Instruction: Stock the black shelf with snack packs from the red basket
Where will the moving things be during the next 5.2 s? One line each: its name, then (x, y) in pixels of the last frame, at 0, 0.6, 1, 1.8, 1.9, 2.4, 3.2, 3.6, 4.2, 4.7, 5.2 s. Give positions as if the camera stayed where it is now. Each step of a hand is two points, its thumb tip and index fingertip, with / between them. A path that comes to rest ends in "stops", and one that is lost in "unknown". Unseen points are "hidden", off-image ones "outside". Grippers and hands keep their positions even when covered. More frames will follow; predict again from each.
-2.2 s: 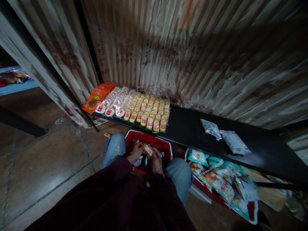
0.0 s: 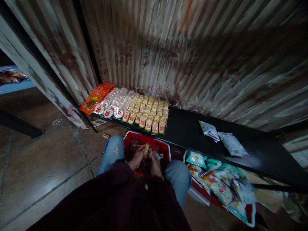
small yellow cake pack with red label: (146, 150) (148, 148) (146, 141) (137, 126) (138, 123) stops
left hand: (147, 148)/(147, 146) (145, 152)/(147, 144) (143, 145)/(144, 138) (137, 129)/(135, 121) (137, 126)/(135, 119) (139, 123)/(135, 116) (139, 125)/(139, 119) (141, 126)/(139, 117) stops
right hand: (150, 153)/(149, 150) (149, 152)/(149, 149) (147, 146)/(149, 142) (142, 134)/(140, 129) (144, 133)/(142, 126) (145, 129)/(144, 121) (144, 127)/(144, 120) (145, 128)/(146, 120) (146, 128)/(147, 119) (152, 129)/(156, 122) (154, 127)/(161, 122)

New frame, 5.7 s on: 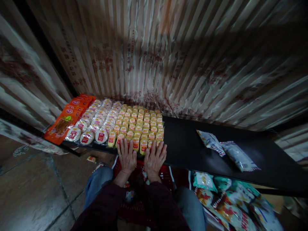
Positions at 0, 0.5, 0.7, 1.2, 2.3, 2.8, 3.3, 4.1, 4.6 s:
left hand: (133, 150)/(131, 140) (130, 156)/(128, 146) (134, 177)/(140, 171) (131, 194)/(130, 180) (130, 208)/(131, 196) unknown
right hand: (148, 149)/(155, 141) (153, 167)/(160, 157) (149, 184)/(150, 173) (151, 186)/(157, 177) unknown

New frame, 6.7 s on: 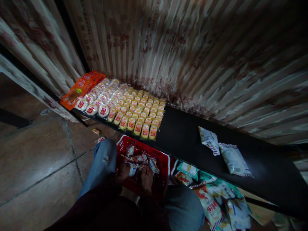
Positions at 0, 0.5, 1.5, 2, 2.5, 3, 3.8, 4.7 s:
white snack bag with striped edges and red lettering: (134, 169) (134, 171) (132, 167) (130, 166) (134, 164) (138, 172) (138, 176) (137, 171)
left hand: (128, 166)/(129, 163) (128, 160)/(130, 159) (128, 151)/(133, 155) (130, 155)/(133, 152) (131, 158)/(134, 151) (135, 167)/(137, 164) (137, 180)/(137, 173) (132, 162)/(132, 160)
right hand: (145, 167)/(143, 164) (144, 171)/(145, 163) (135, 174)/(134, 166) (140, 173)/(142, 164) (143, 170)/(147, 162) (144, 170)/(149, 161) (144, 170)/(144, 166) (145, 170)/(148, 166)

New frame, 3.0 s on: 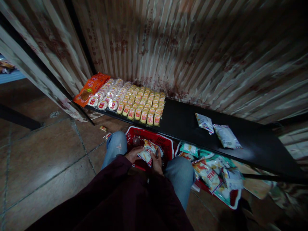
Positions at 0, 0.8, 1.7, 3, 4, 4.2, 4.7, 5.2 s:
white snack bag with striped edges and red lettering: (148, 153) (148, 156) (146, 152) (147, 150) (141, 151) (143, 152) (153, 149) (154, 149)
left hand: (145, 149)/(146, 148) (148, 159)/(146, 156) (142, 146)/(141, 146) (141, 145)/(141, 142) (139, 139)/(138, 142) (142, 139)/(140, 142) (146, 142)/(147, 138) (154, 147)/(152, 142)
right hand: (152, 152)/(156, 146) (152, 151)/(152, 150) (153, 152)/(155, 150) (154, 154)/(155, 152) (148, 155)/(147, 151) (149, 156)/(148, 151) (157, 154)/(157, 148) (157, 155)/(157, 149)

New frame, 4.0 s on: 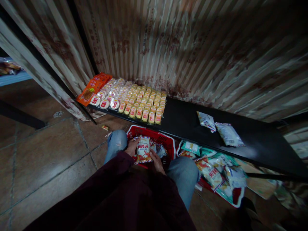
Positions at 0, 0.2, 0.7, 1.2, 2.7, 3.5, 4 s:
white snack bag with striped edges and red lettering: (143, 150) (145, 150) (155, 147) (156, 146) (175, 138) (180, 113) (180, 104)
left hand: (141, 138)/(140, 140) (144, 137)/(142, 140) (148, 140)/(149, 136) (156, 145)/(154, 140) (170, 143)/(171, 135) (178, 117)/(180, 111) (183, 108)/(181, 105)
right hand: (150, 153)/(149, 149) (151, 154)/(150, 149) (159, 152)/(159, 146) (159, 153)/(159, 147) (174, 147)/(176, 140) (181, 117)/(184, 117) (182, 109)/(184, 108)

